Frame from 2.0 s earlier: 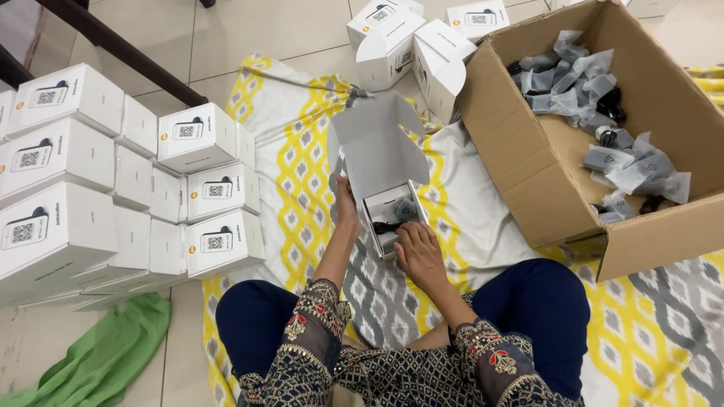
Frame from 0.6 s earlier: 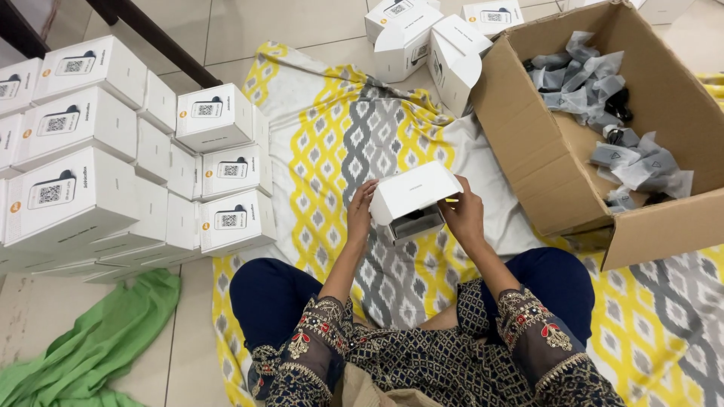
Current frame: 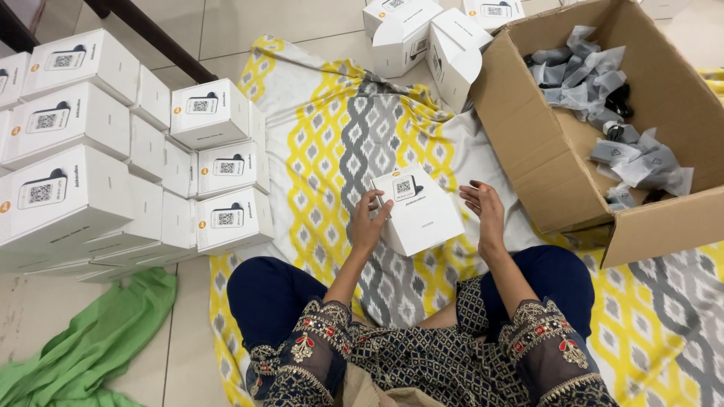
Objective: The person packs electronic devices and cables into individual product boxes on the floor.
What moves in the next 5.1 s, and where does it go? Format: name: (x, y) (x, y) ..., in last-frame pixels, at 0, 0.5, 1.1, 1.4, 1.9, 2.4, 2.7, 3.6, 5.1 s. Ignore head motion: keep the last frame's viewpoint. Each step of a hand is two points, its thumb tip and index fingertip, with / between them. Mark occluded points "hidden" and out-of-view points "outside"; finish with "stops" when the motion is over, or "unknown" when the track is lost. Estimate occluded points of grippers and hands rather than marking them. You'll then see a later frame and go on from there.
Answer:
white product box with QR code print: (416, 210) (414, 212) (414, 208) (412, 206) (412, 198) (406, 187) (401, 184) stops
left hand: (389, 204)/(382, 195) (396, 218)/(385, 202) (417, 236)/(392, 203) (403, 252)/(415, 226) (416, 213)/(420, 207) (374, 109)/(389, 68) (409, 175)/(422, 158) (391, 222)/(412, 187) (381, 203)/(379, 195)
right hand: (486, 187)/(476, 183) (443, 215)/(443, 203) (462, 194)/(458, 200) (460, 207)/(447, 204) (426, 243)/(420, 219) (425, 244)/(420, 223) (423, 243)/(418, 223) (424, 223)/(435, 210) (427, 225)/(429, 198)

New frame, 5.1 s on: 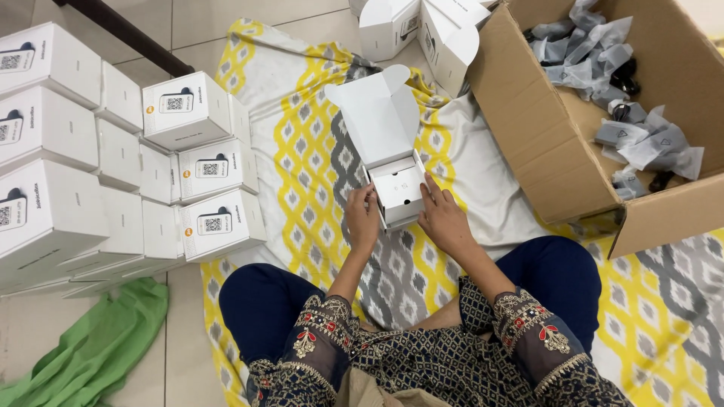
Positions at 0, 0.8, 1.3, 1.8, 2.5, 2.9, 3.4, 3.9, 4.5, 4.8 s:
white product box with QR code print: (390, 175) (391, 175) (393, 171) (392, 172) (396, 176) (404, 187) (409, 189) (410, 206) (405, 203) (409, 189)
left hand: (375, 194)/(373, 185) (380, 197)/(363, 178) (376, 174)/(356, 151) (378, 178)/(359, 156) (369, 181)/(359, 162) (365, 191)/(365, 162) (365, 198)/(368, 164) (359, 203)/(375, 185) (397, 211)/(367, 185) (391, 195)/(372, 182)
right hand: (423, 215)/(425, 187) (426, 208)/(427, 179) (435, 185)/(436, 179) (424, 185)/(431, 181) (423, 189)/(428, 181) (424, 190)/(434, 174) (436, 191)/(438, 188) (490, 168)/(473, 167) (418, 204)/(437, 182) (435, 179)/(440, 173)

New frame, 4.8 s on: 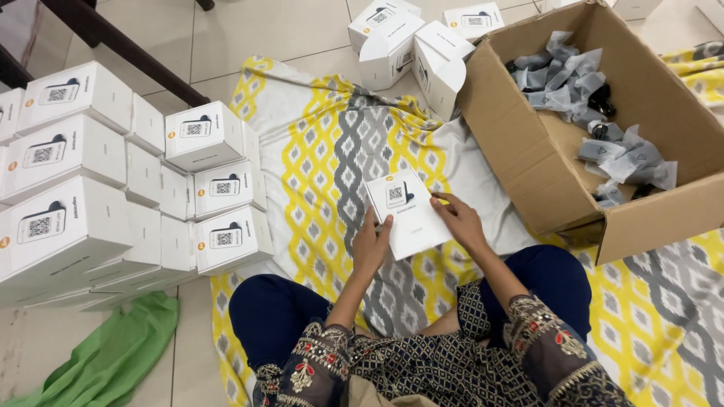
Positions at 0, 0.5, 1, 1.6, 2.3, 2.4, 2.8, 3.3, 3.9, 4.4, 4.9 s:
left hand: (391, 219)/(372, 207) (375, 190)/(377, 187) (373, 187)/(377, 178) (379, 187)/(380, 174) (375, 192)/(383, 183) (376, 193)/(384, 184) (377, 195)/(384, 186) (376, 194)/(383, 184) (387, 215)/(384, 205) (408, 182)/(398, 170) (383, 194)/(396, 202)
right hand: (431, 203)/(436, 198) (438, 174)/(439, 175) (433, 173)/(432, 175) (446, 170)/(441, 171) (436, 177)/(432, 176) (437, 176)/(432, 173) (437, 175)/(432, 171) (435, 175)/(430, 171) (442, 211)/(434, 189) (417, 172)/(419, 158) (428, 188)/(425, 201)

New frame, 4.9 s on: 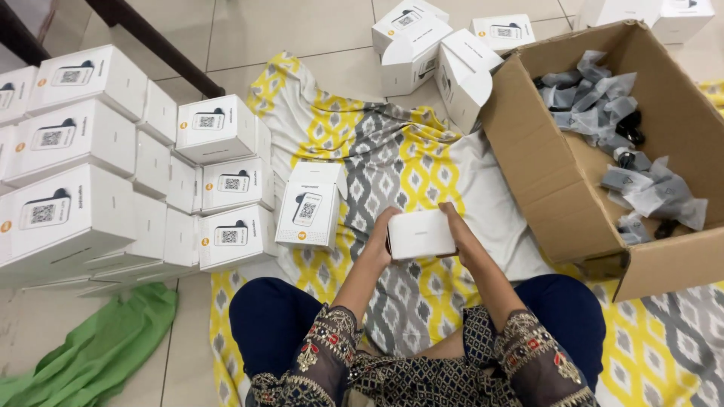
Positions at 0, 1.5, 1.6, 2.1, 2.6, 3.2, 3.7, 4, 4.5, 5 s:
white product box with QR code print: (421, 234) (212, 179) stops
white product box with QR code print: (310, 206) (319, 205) (323, 205) (373, 205) (430, 223) (422, 234) (434, 215) (436, 215) (423, 213) (420, 205)
left hand: (396, 207)/(408, 216) (294, 197)/(279, 195) (301, 198)/(289, 196) (353, 189)/(349, 174) (436, 226)/(445, 212) (421, 291)/(438, 244) (441, 225)/(452, 214) (445, 187)/(444, 182) (406, 124)/(400, 108) (422, 251)/(432, 235)
right hand: (444, 207)/(438, 217) (341, 203)/(350, 203) (342, 207)/(346, 211) (401, 221)/(385, 224) (463, 233)/(440, 238) (462, 243)/(457, 236) (454, 250)/(468, 228) (449, 260)/(447, 237) (447, 259)/(447, 254) (443, 264)/(446, 256)

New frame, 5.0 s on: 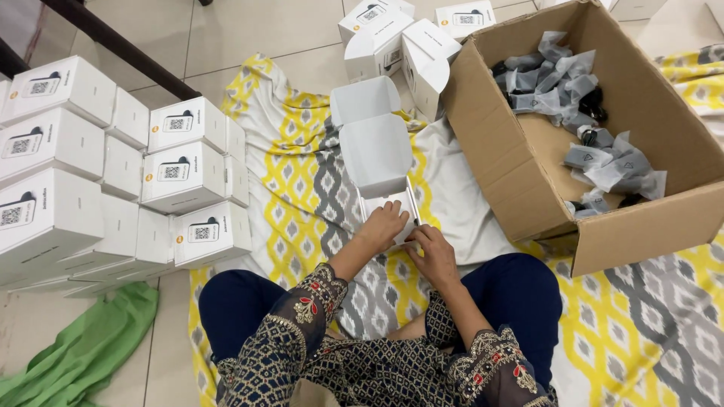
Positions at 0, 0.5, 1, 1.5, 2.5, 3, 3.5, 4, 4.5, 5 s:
left hand: (392, 238)/(400, 222) (381, 234)/(396, 207) (394, 227)/(390, 201) (384, 226)/(392, 207) (392, 235)/(395, 226) (398, 208)/(388, 216) (381, 213)/(397, 206) (391, 221)/(399, 205) (391, 215)/(395, 210) (396, 213)/(393, 203)
right hand: (407, 249)/(410, 240) (404, 251)/(407, 241) (403, 251)/(407, 241) (403, 250)/(418, 228) (401, 236)/(399, 212) (411, 233)/(403, 227) (415, 237)/(405, 235) (402, 233)/(389, 223) (385, 260)/(395, 240) (394, 250)/(393, 237)

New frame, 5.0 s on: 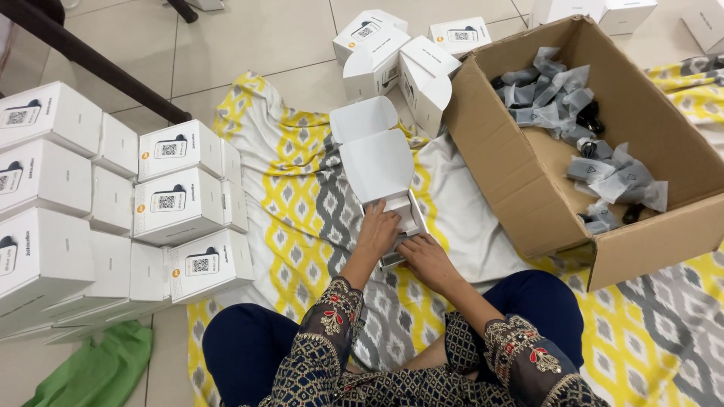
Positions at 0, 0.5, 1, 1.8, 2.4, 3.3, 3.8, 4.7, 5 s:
white product box with QR code print: (386, 201) (385, 200) (390, 187) stops
power adapter in translucent wrap: (587, 170) (587, 170) (587, 170) (546, 143) (396, 212) (400, 215) (411, 210) stops
coiled black cable: hidden hidden hidden hidden (559, 163) (559, 163) (559, 163) (541, 155) (530, 124)
left hand: (400, 228)/(397, 218) (401, 203)/(403, 202) (517, 142)/(525, 129) (526, 150)/(528, 128) (389, 214)/(383, 202) (394, 223)/(393, 214) (487, 177)/(493, 156) (550, 166)/(545, 149) (504, 183)/(500, 161)
right hand: (403, 268)/(401, 254) (409, 238)/(408, 221) (538, 151)/(534, 142) (533, 156)/(550, 128) (408, 223)/(408, 203) (407, 240)/(403, 222) (509, 159)/(505, 148) (538, 167)/(536, 160) (528, 154)/(526, 137)

